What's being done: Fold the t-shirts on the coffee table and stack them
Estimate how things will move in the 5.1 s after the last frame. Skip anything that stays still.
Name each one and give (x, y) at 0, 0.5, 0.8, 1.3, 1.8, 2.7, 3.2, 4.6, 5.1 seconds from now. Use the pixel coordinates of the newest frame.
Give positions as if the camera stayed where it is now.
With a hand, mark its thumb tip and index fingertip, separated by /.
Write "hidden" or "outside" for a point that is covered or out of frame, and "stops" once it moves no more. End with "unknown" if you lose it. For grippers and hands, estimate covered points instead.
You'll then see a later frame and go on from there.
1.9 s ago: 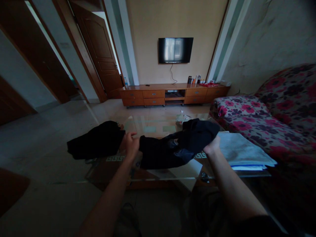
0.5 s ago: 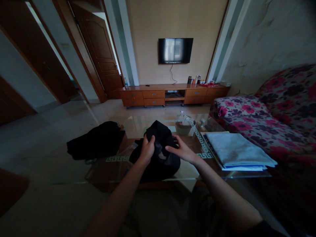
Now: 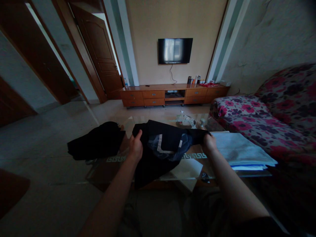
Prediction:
black t-shirt with patterned chest band: (163, 148) (165, 150) (163, 160) (159, 164) (158, 166) (161, 167) (151, 173) (158, 201) (158, 206)
left hand: (141, 130)/(139, 127) (136, 127)/(135, 122) (150, 133)/(150, 128) (152, 145)/(156, 131) (151, 146)/(156, 135) (132, 148)/(132, 147) (94, 111)/(91, 109) (90, 106)/(99, 108) (95, 137)/(105, 130)
right hand: (202, 133)/(201, 130) (216, 132)/(216, 130) (197, 139)/(196, 132) (175, 157)/(169, 142) (171, 162)/(167, 160) (191, 138)/(187, 134) (215, 95)/(212, 102) (226, 78)/(219, 90) (222, 104)/(215, 109)

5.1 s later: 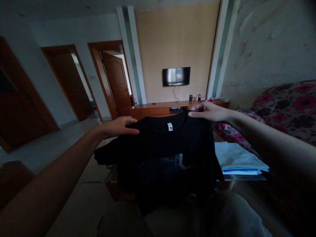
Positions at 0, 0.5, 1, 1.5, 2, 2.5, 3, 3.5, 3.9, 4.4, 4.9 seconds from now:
black t-shirt with patterned chest band: (167, 162) (168, 165) (166, 157) (168, 159) (167, 150) (164, 153) (168, 154) (170, 155) (170, 161) stops
left hand: (140, 132)/(140, 131) (133, 134)/(130, 138) (129, 126)/(129, 131) (121, 129)/(118, 132) (111, 116)/(111, 122) (96, 118)/(87, 128) (125, 118)/(117, 122) (144, 128)/(139, 131) (148, 137)/(145, 137) (158, 139)/(157, 136) (159, 147)/(156, 145)
right hand: (190, 117)/(191, 120) (197, 128)/(201, 126) (202, 111)/(207, 114) (206, 114)/(211, 116) (210, 104)/(214, 108) (231, 104)/(236, 107) (207, 110)/(212, 112) (193, 123)/(197, 125) (189, 135)/(192, 134) (178, 137)/(178, 133) (181, 146)/(183, 142)

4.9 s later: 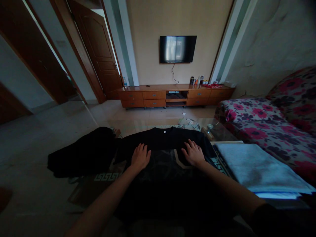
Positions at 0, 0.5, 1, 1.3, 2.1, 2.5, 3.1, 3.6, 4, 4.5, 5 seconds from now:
black t-shirt with patterned chest band: (167, 171) (169, 185) (167, 183) (165, 184) (166, 185) (166, 186) (166, 186) (171, 186) (170, 186) (172, 185) (169, 185)
left hand: (150, 151)/(147, 146) (147, 177)/(144, 164) (133, 167)/(131, 161) (113, 166)/(104, 168) (113, 163)/(110, 161) (104, 164)/(105, 154) (108, 169)/(110, 152) (149, 177)/(150, 161) (141, 175)/(137, 163) (145, 178)/(144, 164) (139, 176)/(139, 163)

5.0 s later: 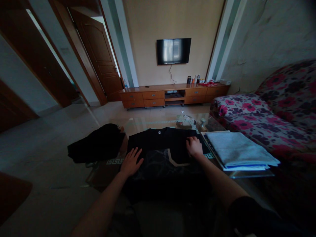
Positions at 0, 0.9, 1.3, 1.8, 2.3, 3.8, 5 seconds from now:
right hand: (188, 142)/(188, 140) (209, 136)/(212, 138) (210, 140)/(209, 134) (181, 149)/(174, 143) (179, 151)/(171, 143) (183, 141)/(188, 136) (179, 136)/(180, 131)

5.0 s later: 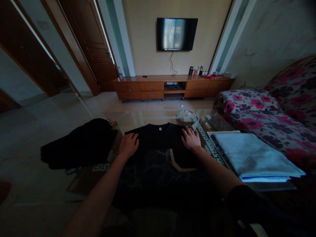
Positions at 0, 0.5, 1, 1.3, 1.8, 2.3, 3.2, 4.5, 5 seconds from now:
black t-shirt with patterned chest band: (163, 166) (162, 164) (164, 166) (164, 168) (166, 161) (165, 157) (167, 161) (172, 170) (172, 168)
left hand: (139, 140)/(138, 134) (146, 143)/(145, 136) (141, 149)/(141, 145) (138, 160)/(135, 149) (143, 148)/(140, 139) (143, 141)/(140, 137) (139, 163)/(135, 151) (111, 236)/(112, 225) (121, 229)/(111, 235)
right hand: (182, 136)/(183, 130) (177, 138)/(178, 133) (180, 144)/(181, 139) (185, 154)/(187, 143) (185, 143)/(187, 134) (187, 136)/(190, 130) unknown

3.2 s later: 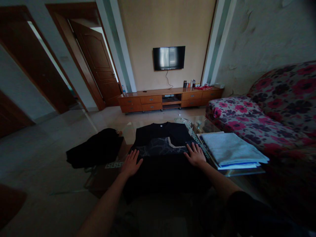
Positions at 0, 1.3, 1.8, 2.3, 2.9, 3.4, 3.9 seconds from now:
black t-shirt with patterned chest band: (164, 158) (166, 161) (167, 160) (166, 161) (166, 151) stops
left hand: (142, 159)/(139, 152) (124, 204)/(123, 203) (130, 202)/(122, 210) (127, 182)/(130, 181) (127, 170)/(129, 162) (126, 170)/(128, 160) (119, 162)/(123, 159)

